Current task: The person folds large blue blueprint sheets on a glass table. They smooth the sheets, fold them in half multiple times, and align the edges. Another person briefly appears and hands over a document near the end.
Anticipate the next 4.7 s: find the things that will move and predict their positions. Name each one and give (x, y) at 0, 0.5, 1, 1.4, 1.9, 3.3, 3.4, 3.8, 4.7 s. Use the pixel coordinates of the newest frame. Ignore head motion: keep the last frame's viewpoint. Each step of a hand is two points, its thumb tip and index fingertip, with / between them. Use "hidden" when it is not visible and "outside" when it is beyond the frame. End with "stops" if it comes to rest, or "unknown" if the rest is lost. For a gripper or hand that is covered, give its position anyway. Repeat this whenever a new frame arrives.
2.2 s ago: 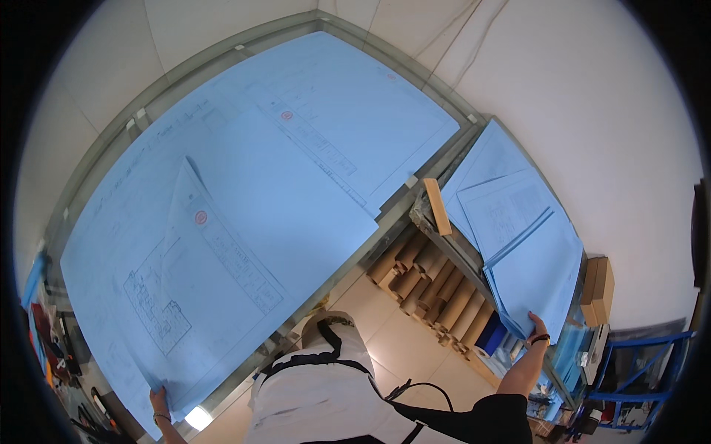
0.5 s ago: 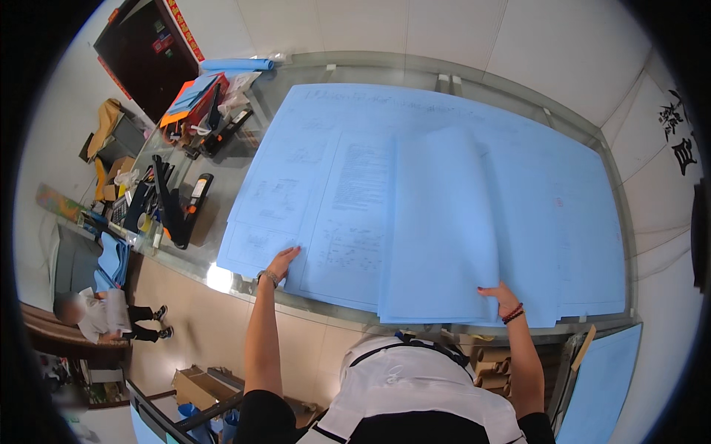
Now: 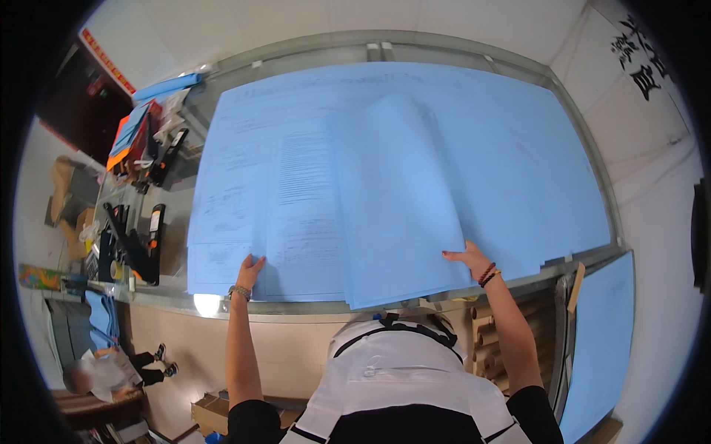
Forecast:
stack of large blue blueprint sheets: (398, 205) (400, 207) (429, 201) (434, 211) (440, 202) (431, 203) (436, 204) (441, 202) (424, 216)
large blue blueprint sheet: (311, 211) (311, 209) (309, 219) (319, 208) (315, 206) (309, 206) (315, 204) (309, 201) (293, 201)
left hand: (264, 259)/(263, 258) (262, 258)/(262, 256) (259, 259)/(258, 257) (260, 257)/(260, 254) (258, 257)/(258, 254) (257, 260)/(255, 257) (260, 258)/(259, 254) (258, 259)/(258, 255) (237, 261)/(237, 255)
right hand: (445, 257)/(444, 243) (412, 289)/(397, 274) (512, 247)/(503, 247) (518, 278)/(517, 274) (418, 291)/(400, 277) (440, 293)/(426, 276) (429, 288)/(418, 274) (496, 256)/(489, 259) (524, 266)/(530, 271)

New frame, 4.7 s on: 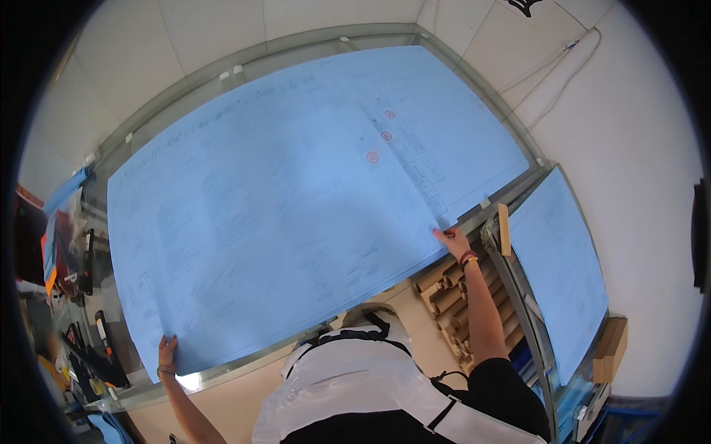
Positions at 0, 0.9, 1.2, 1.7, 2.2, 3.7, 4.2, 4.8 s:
stack of large blue blueprint sheets: (311, 228) (271, 237) (261, 234) (218, 159) (218, 136) (109, 190) (105, 231) (132, 253)
left hand: (176, 338)/(175, 332) (160, 299)/(162, 298) (166, 299)/(165, 299) (98, 298)/(102, 296) (107, 287)/(105, 283) unknown
right hand: (437, 232)/(448, 232) (404, 189)/(412, 187) (394, 189)/(398, 184) (431, 135)/(434, 131) (422, 149)/(426, 134) (298, 165)/(296, 163) (260, 191)/(240, 200) (354, 126)/(346, 128)

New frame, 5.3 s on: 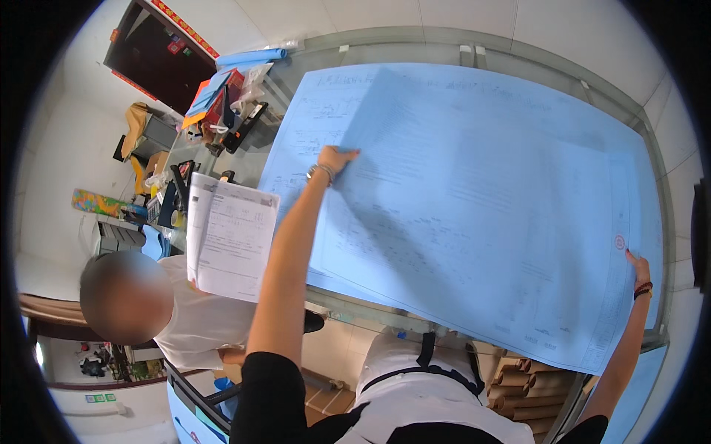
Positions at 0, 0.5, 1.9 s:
stack of large blue blueprint sheets: (489, 216) (482, 241) (458, 234)
left hand: (360, 153)/(350, 157) (373, 190)/(356, 176) (314, 257)/(309, 243)
right hand: (627, 249)/(626, 252) (613, 293)/(625, 283) (458, 304)/(469, 289)

